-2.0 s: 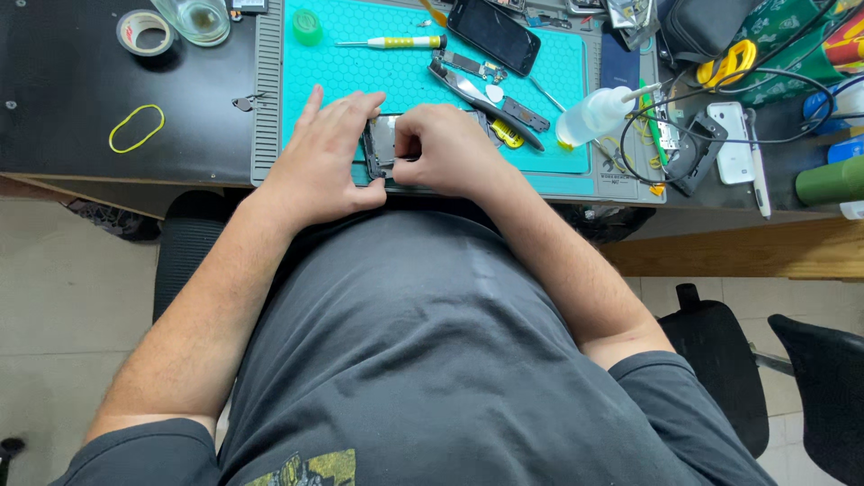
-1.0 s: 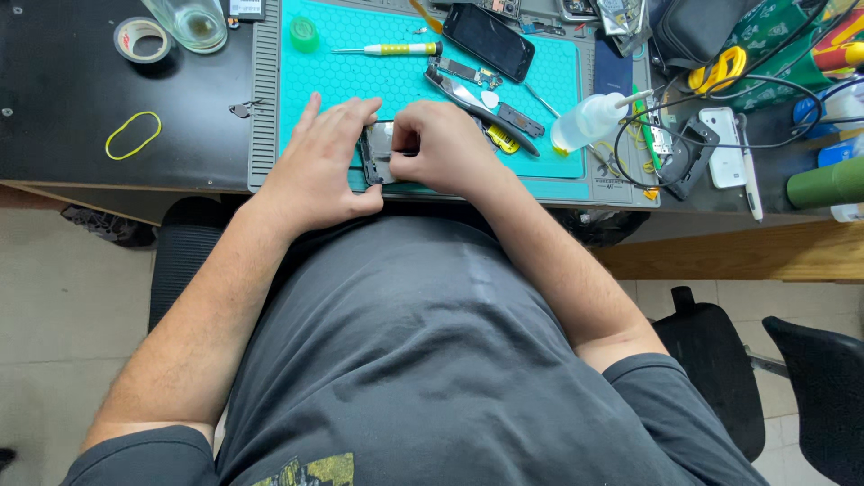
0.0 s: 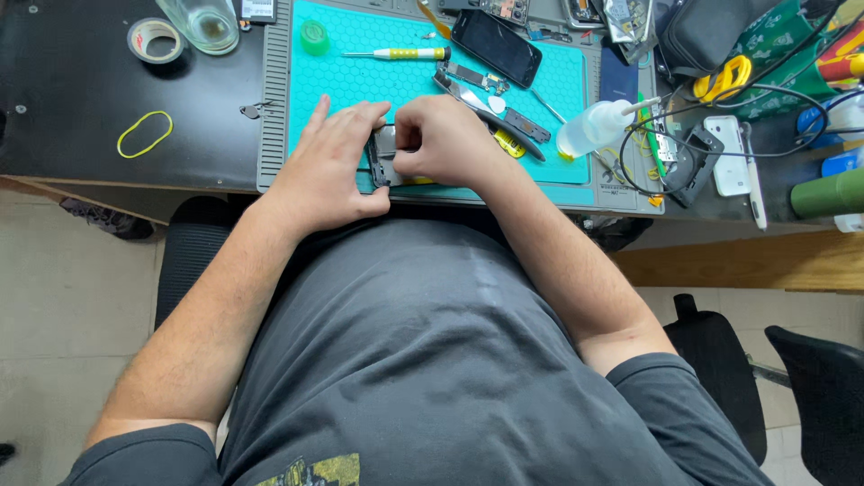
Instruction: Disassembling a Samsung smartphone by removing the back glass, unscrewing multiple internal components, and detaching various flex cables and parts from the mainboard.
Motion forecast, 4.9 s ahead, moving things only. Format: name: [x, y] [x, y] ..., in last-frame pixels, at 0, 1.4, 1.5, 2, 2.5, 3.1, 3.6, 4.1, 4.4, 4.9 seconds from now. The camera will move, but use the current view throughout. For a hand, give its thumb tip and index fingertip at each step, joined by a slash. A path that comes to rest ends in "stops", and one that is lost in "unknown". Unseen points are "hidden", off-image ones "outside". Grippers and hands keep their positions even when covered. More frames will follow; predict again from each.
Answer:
phone midframe with metal plate: [391, 157] [409, 155] [411, 156] [403, 155] [417, 151] [428, 147] [429, 137] [414, 98] [415, 86] [411, 140]
black tweezers: hidden [410, 128] [411, 127] [401, 127] [440, 114] [510, 124] [522, 131] [517, 108] [512, 87] [500, 99]
left hand: [380, 193]/[389, 105] [391, 193]/[380, 93] [389, 193]/[379, 92] [385, 192]/[380, 91] [383, 189]/[379, 93] [389, 188]/[384, 109] [389, 170]/[380, 114] [360, 71]/[358, 51] [363, 72]/[354, 34] [391, 178]/[367, 76]
right hand: [409, 153]/[410, 148] [411, 127]/[410, 128] [411, 126]/[410, 127] [397, 126]/[403, 130] [421, 111]/[423, 113] [486, 107]/[484, 119] [498, 116]/[500, 126] [489, 99]/[494, 107] [493, 76]/[489, 85] [484, 96]/[482, 99]

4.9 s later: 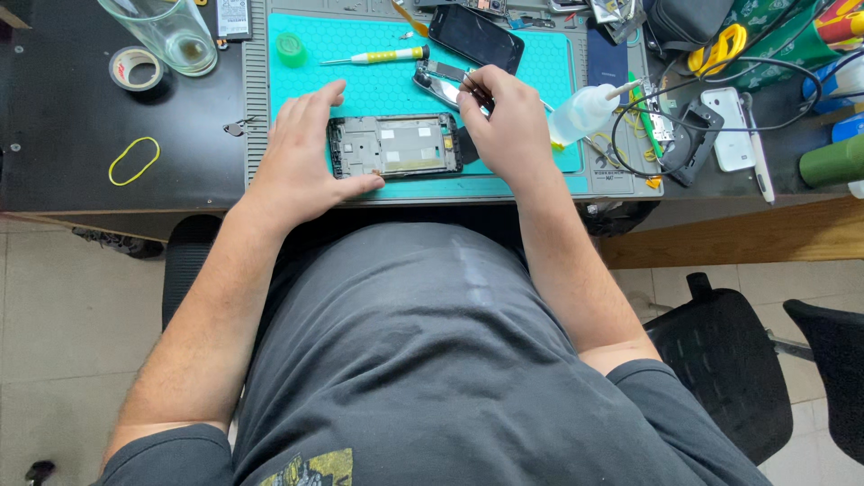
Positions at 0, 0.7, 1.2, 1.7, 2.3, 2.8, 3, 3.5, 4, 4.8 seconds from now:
phone midframe with metal plate: [394, 146] [393, 147] [393, 148] [397, 148] [402, 148] [404, 147] [403, 147] [399, 149] [390, 131] [388, 96]
black tweezers: [481, 96] [430, 128] [427, 130] [429, 129] [469, 99] [486, 93] [482, 93] [483, 99] hidden hidden
left hand: [378, 185]/[344, 86] [382, 187]/[346, 99] [375, 181]/[371, 146] [374, 181]/[375, 181] [372, 188]/[374, 136] [371, 185]/[367, 133] [370, 183]/[366, 130] [373, 190]/[365, 120] [366, 178]/[340, 111] [377, 106]/[349, 83]
right hand: [464, 94]/[463, 97] [419, 131]/[411, 121] [415, 132]/[409, 122] [415, 129]/[410, 121] [453, 95]/[445, 85] [477, 86]/[470, 74] [474, 88]/[467, 75] [474, 90]/[463, 76] [467, 91]/[457, 69] [409, 99]/[446, 74]

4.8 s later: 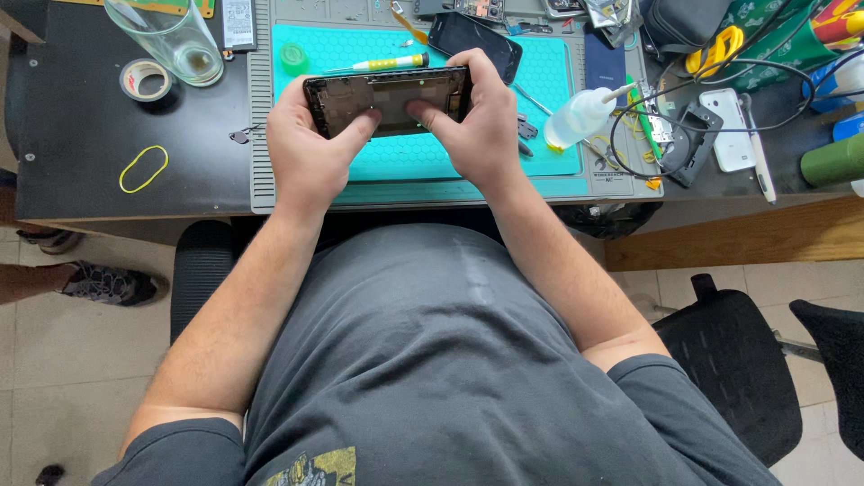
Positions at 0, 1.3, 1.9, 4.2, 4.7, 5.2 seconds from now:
phone midframe with metal plate: [389, 103] [389, 113] [383, 102] [386, 58] [400, 58] [426, 59]
left hand: [378, 112]/[351, 90] [382, 117]/[350, 94] [381, 99]/[351, 97] [376, 35]/[350, 36] unknown
right hand: [409, 105]/[445, 80] [414, 121]/[434, 66] [396, 105]/[421, 90] unknown

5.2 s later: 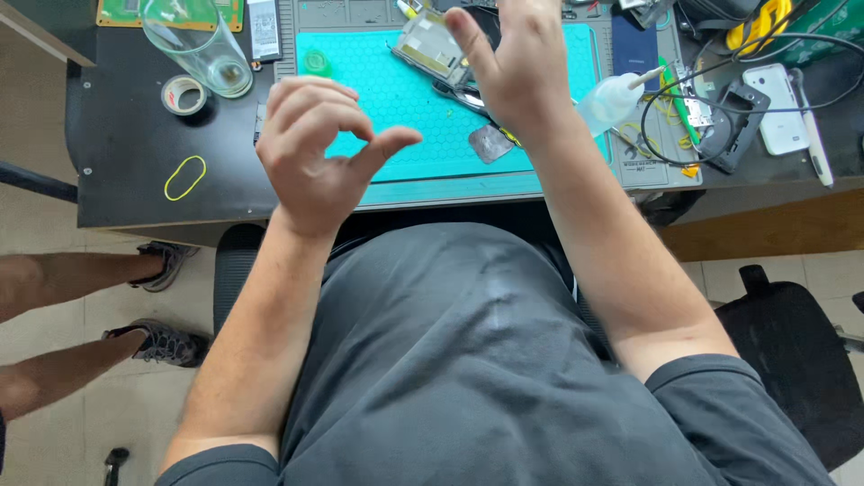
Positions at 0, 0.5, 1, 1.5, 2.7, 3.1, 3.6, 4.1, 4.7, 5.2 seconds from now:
phone midframe with metal plate: [435, 47] [435, 47] [435, 47] [435, 47] [427, 45] [423, 40] [398, 71] [416, 82] [429, 84] [443, 84]
small grey midframe end piece: [261, 121] [261, 121] [261, 121] [261, 121] [295, 131] [294, 120] [385, 133] [408, 146] [399, 135] [414, 136]
left hand: [416, 131]/[364, 139] [466, 209]/[423, 208] [474, 207]/[427, 208] [471, 200]/[428, 208] [303, 161]/[302, 116] [301, 136]/[294, 118] [359, 84]/[384, 94] [395, 110]/[402, 96] [432, 129]/[414, 100] [468, 193]/[378, 218]
right hand: [460, 36]/[451, 12] [450, 229]/[453, 206] [460, 225]/[460, 205] [461, 219]/[462, 204] [420, 84]/[456, 34] [429, 81]/[454, 23] [406, 133]/[440, 57] [443, 97]/[442, 68] [447, 102]/[443, 107] [461, 100]/[457, 108]

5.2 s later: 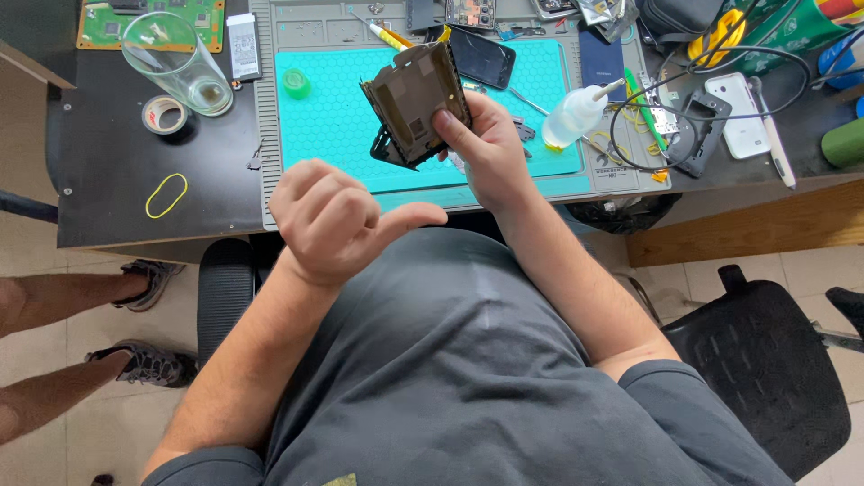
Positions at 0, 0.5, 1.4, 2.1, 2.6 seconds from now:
left hand: [442, 202]/[356, 228] [468, 245]/[368, 253] [454, 216]/[376, 233] [392, 148]/[378, 129] [394, 146]/[380, 129]

